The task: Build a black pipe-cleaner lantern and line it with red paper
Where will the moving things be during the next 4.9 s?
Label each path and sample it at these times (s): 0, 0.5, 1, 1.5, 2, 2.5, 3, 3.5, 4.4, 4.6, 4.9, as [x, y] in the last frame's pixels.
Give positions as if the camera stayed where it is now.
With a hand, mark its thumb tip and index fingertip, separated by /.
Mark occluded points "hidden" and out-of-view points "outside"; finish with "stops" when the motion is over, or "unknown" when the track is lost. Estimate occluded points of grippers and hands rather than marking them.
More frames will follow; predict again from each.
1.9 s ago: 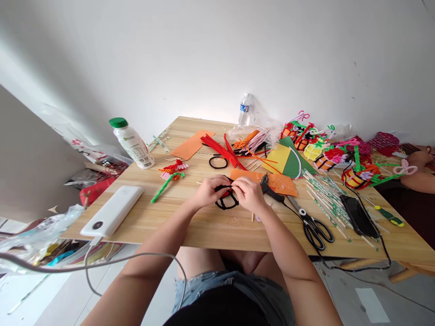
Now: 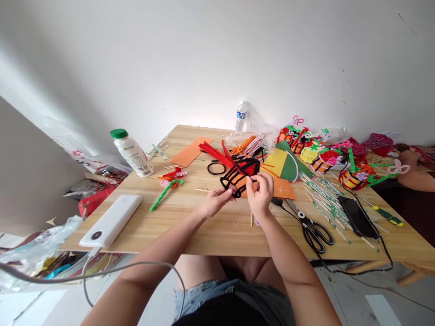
black pipe-cleaner lantern frame with red top: [240, 177] [231, 179] [221, 180] [220, 181] [219, 179] [219, 180] [220, 179] [221, 179] [242, 184] [247, 185] [247, 185]
left hand: [232, 192]/[235, 190] [221, 186]/[225, 183] [224, 185]/[221, 192] [226, 186]/[221, 193] [225, 187]/[219, 194] [222, 186]/[219, 194] [223, 189]/[221, 195] [223, 190]/[221, 197] [224, 194]/[228, 194] [233, 201]/[235, 192] [235, 203]/[234, 198]
right hand: [250, 179]/[250, 178] [226, 194]/[227, 192] [229, 193]/[225, 191] [229, 193]/[225, 194] [227, 193]/[227, 194] [225, 194]/[224, 193] [224, 195]/[227, 198] [224, 194]/[226, 202] [258, 169]/[254, 168] [263, 169]/[262, 167] [260, 168]/[260, 166]

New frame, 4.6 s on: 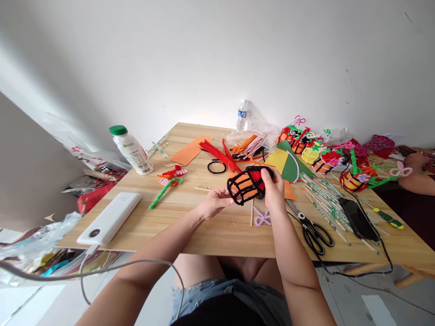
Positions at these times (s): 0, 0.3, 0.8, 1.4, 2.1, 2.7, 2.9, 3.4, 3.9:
black pipe-cleaner lantern frame with red top: [247, 185] [247, 185] [222, 193] [221, 193] [234, 174] [230, 178] [228, 180] [223, 195] [224, 195]
left hand: [233, 201]/[235, 192] [235, 203]/[234, 197] [203, 173]/[212, 178] [221, 182]/[222, 174] [217, 178]/[218, 185] [219, 176]/[212, 188] [215, 175]/[216, 190] [217, 173]/[223, 173] [200, 166]/[217, 172]
right hand: [264, 169]/[263, 167] [261, 168]/[261, 166] [215, 185]/[218, 173] [220, 185]/[220, 172] [239, 163]/[242, 152] [235, 166]/[238, 155] [230, 170]/[233, 159] [221, 188]/[217, 174] [244, 177]/[235, 177]

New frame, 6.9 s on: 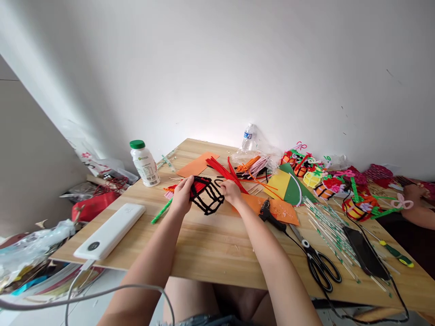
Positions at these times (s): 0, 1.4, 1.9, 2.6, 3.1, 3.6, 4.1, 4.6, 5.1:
black pipe-cleaner lantern frame with red top: [206, 194] [217, 204] [215, 204] [215, 204] [219, 204] [217, 204] [225, 210] stops
black pipe-cleaner ring: hidden [226, 204] [229, 210] [229, 208] [232, 206] [228, 208] [233, 213] [231, 212] [228, 212]
left hand: [194, 175]/[197, 178] [220, 193]/[225, 197] [224, 198]/[228, 202] [222, 196]/[226, 200] [214, 192]/[218, 192] [210, 196]/[216, 190] [223, 203]/[225, 197] [225, 204]/[219, 212] [224, 204]/[223, 211]

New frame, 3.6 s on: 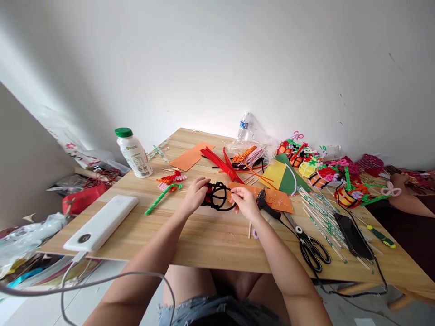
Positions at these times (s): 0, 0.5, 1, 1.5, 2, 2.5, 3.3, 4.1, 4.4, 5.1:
black pipe-cleaner lantern frame with red top: [213, 195] [222, 200] [224, 200] [222, 201] [224, 202] [228, 205] [233, 205] [235, 211] [235, 206] [231, 193]
black pipe-cleaner ring: [224, 198] [229, 203] [227, 202] [224, 202] [226, 203] [228, 205] [233, 204] [235, 209] [235, 205] [231, 195]
left hand: [206, 186]/[212, 180] [219, 193]/[221, 187] [221, 194]/[215, 202] [220, 194]/[219, 201] [219, 196]/[219, 203] [223, 201]/[220, 209] [223, 203]/[224, 206] [229, 208]/[224, 219] [227, 200]/[223, 208] [225, 198]/[220, 201]
right hand: [231, 192]/[232, 192] [236, 195]/[237, 196] [234, 192]/[234, 192] [231, 206]/[232, 200] [229, 202]/[235, 201] [231, 196]/[235, 202] [239, 203]/[235, 194] [242, 203]/[241, 207] [240, 200]/[239, 202] [244, 195]/[242, 197]

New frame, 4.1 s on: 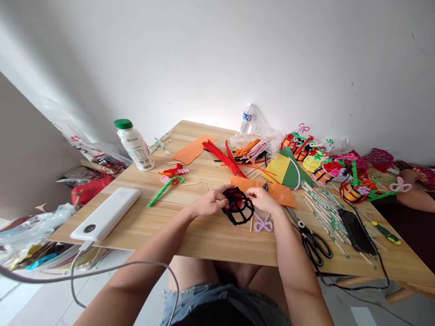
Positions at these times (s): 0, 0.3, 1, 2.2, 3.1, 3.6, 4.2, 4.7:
black pipe-cleaner lantern frame with red top: [237, 205] [237, 200] [233, 187] [233, 186] [227, 184] stops
black pipe-cleaner ring: [237, 203] [237, 199] [233, 189] [234, 192] [227, 190] stops
left hand: [231, 202]/[227, 213] [229, 194]/[225, 202] [227, 192]/[222, 194] [222, 188]/[226, 175] [222, 182]/[221, 172] [216, 185]/[221, 176] [218, 185]/[224, 176] [219, 183]/[224, 176]
right hand: [244, 197]/[244, 201] [243, 194]/[242, 196] [246, 189]/[245, 190] [240, 186]/[240, 184] [237, 193]/[238, 179] [237, 192]/[235, 184] [239, 190]/[237, 186] [241, 189]/[238, 182]

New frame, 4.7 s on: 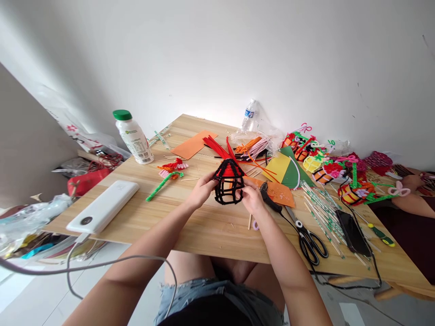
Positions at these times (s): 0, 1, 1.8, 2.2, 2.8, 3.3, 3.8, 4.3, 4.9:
black pipe-cleaner lantern frame with red top: [229, 182] [231, 181] [229, 181] [228, 180] [227, 179] [232, 175] [233, 175] [229, 176] [218, 179]
black pipe-cleaner ring: [229, 189] [231, 188] [229, 189] [228, 188] [227, 187] [231, 182] [232, 182] [229, 183] [218, 185]
left hand: [220, 180]/[224, 173] [223, 178]/[224, 172] [221, 180]/[221, 172] [219, 178]/[219, 171] [217, 177]/[218, 169] [223, 182]/[222, 162] [223, 183]/[222, 164] [221, 180]/[219, 167] [212, 183]/[211, 166]
right hand: [242, 187]/[238, 180] [244, 182]/[241, 180] [244, 181]/[240, 178] [242, 184]/[242, 175] [242, 184]/[241, 176] [245, 182]/[245, 174] [247, 182]/[248, 173] [242, 182]/[242, 174] [225, 189]/[228, 176]

